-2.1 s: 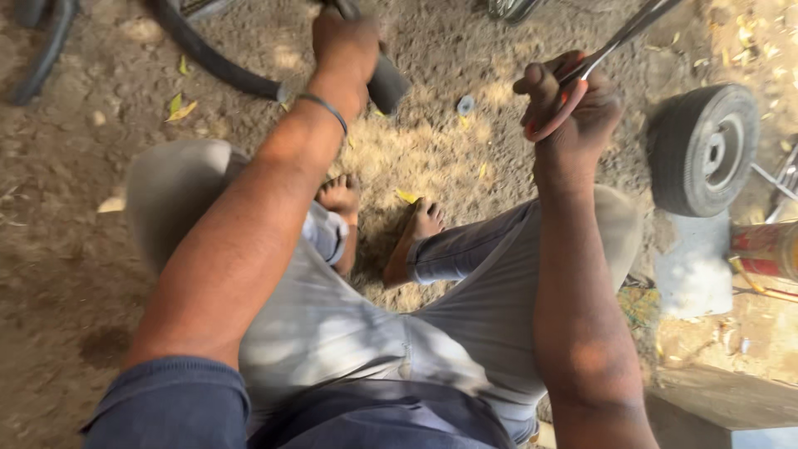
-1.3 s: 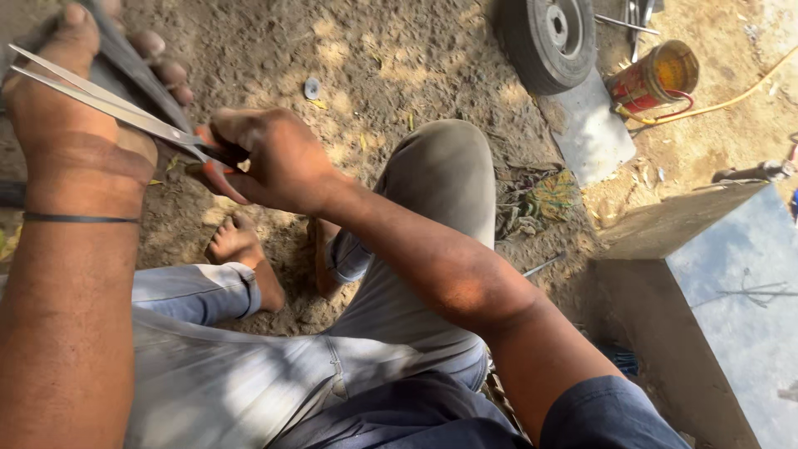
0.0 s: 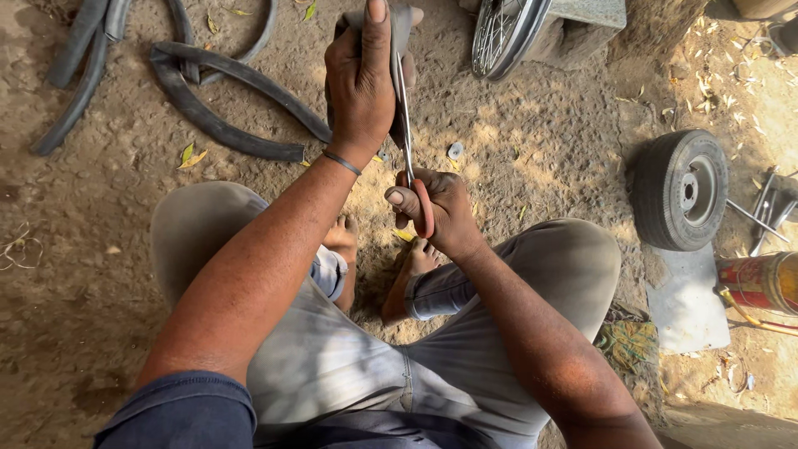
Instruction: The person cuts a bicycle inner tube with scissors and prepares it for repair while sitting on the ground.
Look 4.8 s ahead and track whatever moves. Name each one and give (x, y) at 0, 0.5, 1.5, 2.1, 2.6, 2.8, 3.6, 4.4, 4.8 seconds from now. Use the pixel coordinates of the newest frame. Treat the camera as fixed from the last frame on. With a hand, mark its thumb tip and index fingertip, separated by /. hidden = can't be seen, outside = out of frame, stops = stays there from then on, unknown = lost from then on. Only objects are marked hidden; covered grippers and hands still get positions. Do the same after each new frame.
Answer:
red-handled scissors: (410, 168) (425, 158) (401, 181) (413, 161) (410, 154) (416, 156) (398, 180) (426, 158) (427, 145)
long black rubber inner tube: (399, 69) (358, 85) (370, 102) (328, 81) (335, 79) (338, 88) (366, 126) (294, 71) (325, 69)
left hand: (373, 28)/(415, 28) (410, 52)/(441, 67) outside/(382, 8) (381, 25)/(423, 45) (372, 33)/(417, 62) (389, 40)/(424, 71) (362, 9)/(394, 20) (365, 27)/(367, 65) (409, 36)/(402, 41)
right hand: (391, 193)/(398, 202) (404, 182)/(398, 178) (385, 209)/(391, 210) (389, 198)/(397, 197) (391, 188)/(396, 190) (397, 182)/(389, 175) (388, 220)/(378, 187) (408, 189)/(419, 161) (439, 159)/(421, 157)

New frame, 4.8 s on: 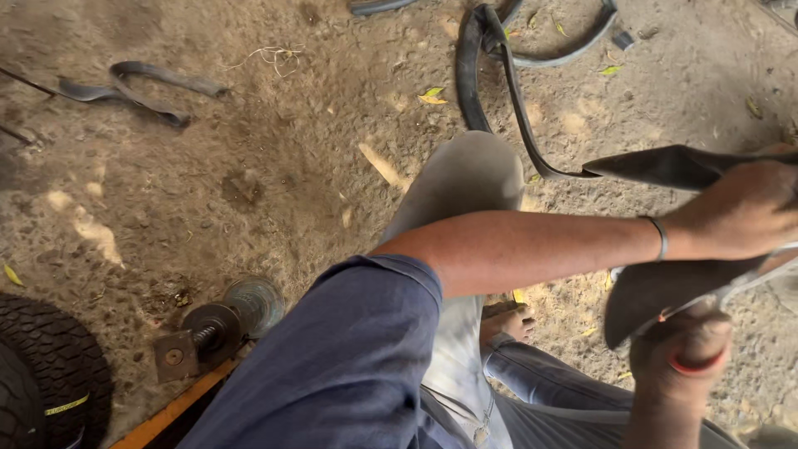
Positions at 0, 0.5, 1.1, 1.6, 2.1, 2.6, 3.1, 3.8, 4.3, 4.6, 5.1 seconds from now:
red-handled scissors: (708, 306) (756, 310) (710, 317) (694, 309) (743, 327) (721, 312) (751, 312) (712, 311) (710, 301) (714, 302) (741, 313)
long black rubber inner tube: (686, 168) (725, 186) outside (780, 275) outside (778, 192) (773, 196) outside (769, 164) (775, 168) (776, 194)
left hand: outside/(795, 215) outside outside outside outside outside outside outside outside outside outside
right hand: (712, 329)/(682, 305) (736, 332)/(693, 320) (673, 312)/(682, 320) (662, 321)/(644, 317) (704, 334)/(678, 316) (694, 311)/(671, 320) (716, 312)/(685, 316) (667, 319)/(656, 307) (670, 307)/(658, 302) (677, 307)/(661, 309) (697, 312)/(675, 311)

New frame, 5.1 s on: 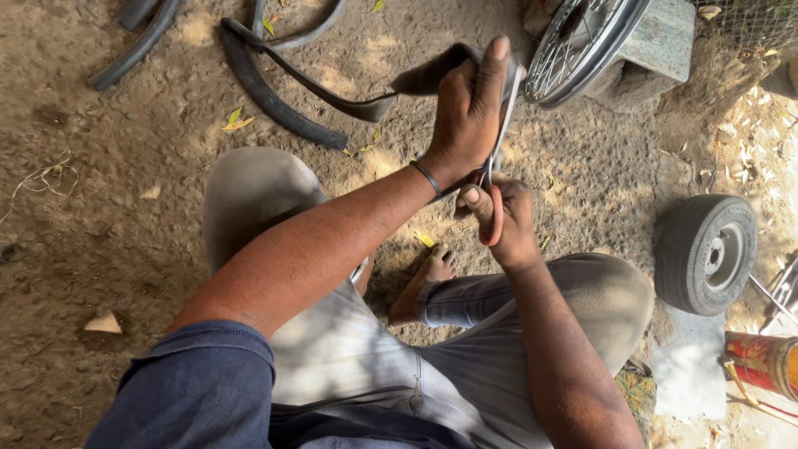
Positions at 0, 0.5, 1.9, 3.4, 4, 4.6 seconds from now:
red-handled scissors: (491, 168) (494, 168) (489, 169) (466, 189) (478, 176) (481, 174)
long black rubber inner tube: (436, 69) (443, 71) (428, 60) (446, 121) (466, 121) (488, 100)
left hand: (493, 55)/(514, 82) (502, 63)/(501, 109) (493, 41)/(513, 72) outside/(472, 24) (475, 12)/(491, 35) (512, 32)/(510, 60)
right hand: (462, 191)/(460, 196) (469, 187)/(464, 192) (460, 201)/(455, 200) (452, 216)/(442, 213) (463, 202)/(444, 203) (469, 206)/(458, 199)

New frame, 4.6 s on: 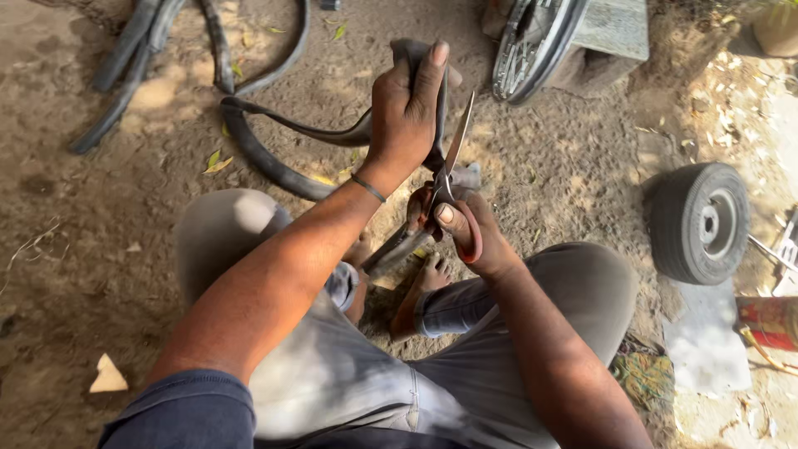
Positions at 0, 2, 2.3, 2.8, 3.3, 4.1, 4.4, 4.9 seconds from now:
red-handled scissors: (445, 181) (553, 204) (439, 260) (397, 320) (435, 264) (418, 231) (401, 219) (401, 214)
long black rubber inner tube: (430, 112) (501, 104) (386, 131) (316, 225) (345, 158) (374, 120) (332, 91) (334, 94)
left hand: (434, 47)/(445, 71) (380, 56)/(391, 73) (337, 33)/(372, 50) (326, 208)/(312, 207) (372, 134)/(354, 139) (363, 113)/(374, 96) (376, 105)/(366, 101) (362, 95)/(372, 88)
right hand: (439, 214)/(429, 209) (568, 199)/(522, 202) (439, 273)/(438, 272) (411, 331)/(435, 317) (453, 289)/(442, 277) (419, 241)/(438, 244) (399, 230)/(413, 226) (388, 240)/(386, 238)

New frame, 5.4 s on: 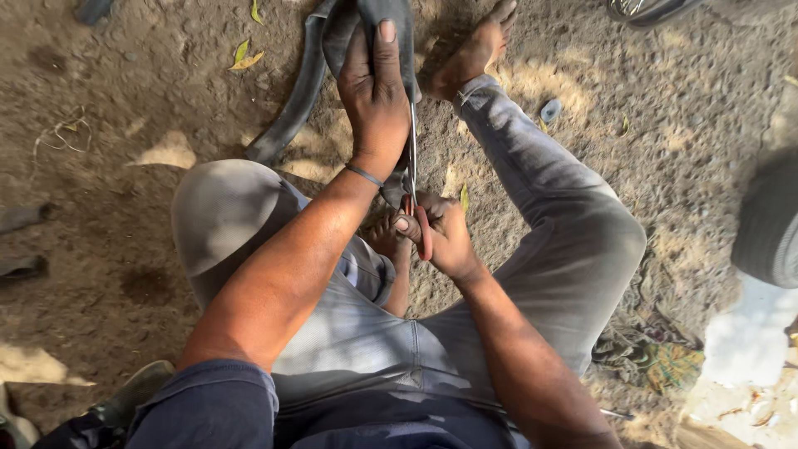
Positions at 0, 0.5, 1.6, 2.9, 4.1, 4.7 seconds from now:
red-handled scissors: (414, 193) (433, 187) (425, 196) (400, 202) (414, 193) (423, 183)
long black rubber inner tube: (355, 25) (390, 42) (387, 90) (345, 73) (382, 77) (397, 83)
left hand: (390, 33)/(396, 15) (403, 71)/(398, 48) (393, 130)/(381, 80) (343, 89)/(356, 54) (383, 111)/(386, 83) (400, 120)/(408, 93)
right hand: (396, 220)/(405, 220) (430, 219)/(410, 221) (408, 217)/(401, 223) (393, 235)/(412, 232) (402, 213)/(404, 226) (410, 200)/(406, 214)

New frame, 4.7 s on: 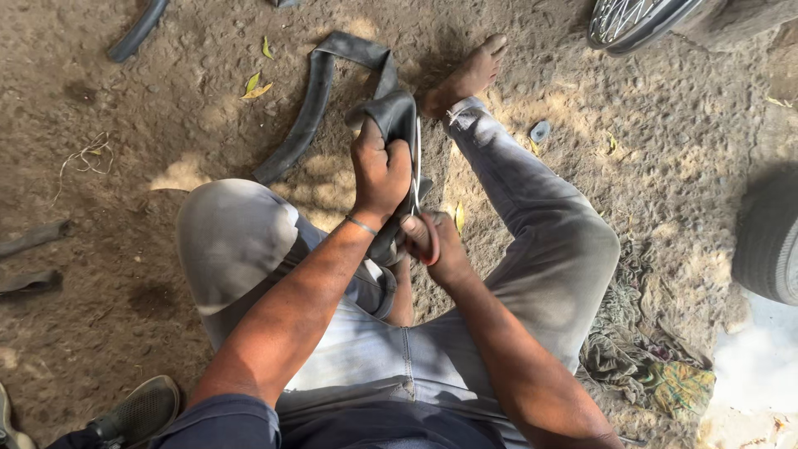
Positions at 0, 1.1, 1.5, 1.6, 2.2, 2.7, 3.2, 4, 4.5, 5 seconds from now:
red-handled scissors: (416, 203) (402, 216) (417, 205) (412, 204) (418, 206) (426, 198) (429, 202) (421, 208) (415, 211) (420, 207)
long black rubber inner tube: (391, 110) (370, 81) (381, 93) (375, 92) (387, 106) (396, 109) (403, 119) (382, 104) (389, 110) (395, 120)
left hand: (395, 144)/(402, 119) (373, 118)/(385, 86) (384, 128)/(389, 90) (381, 127)/(382, 85) (389, 142)/(389, 98) (394, 145)/(400, 106) (403, 154)/(412, 114) (379, 133)/(398, 97) (386, 131)/(411, 79) (394, 138)/(421, 100)
right hand: (404, 219)/(401, 232) (390, 244)/(393, 242) (405, 234)/(400, 243) (406, 231)/(400, 245) (405, 230)/(401, 244) (423, 225)/(405, 240) (422, 213)/(412, 236) (406, 226)/(410, 227) (401, 227)/(404, 237) (413, 231)/(413, 230)

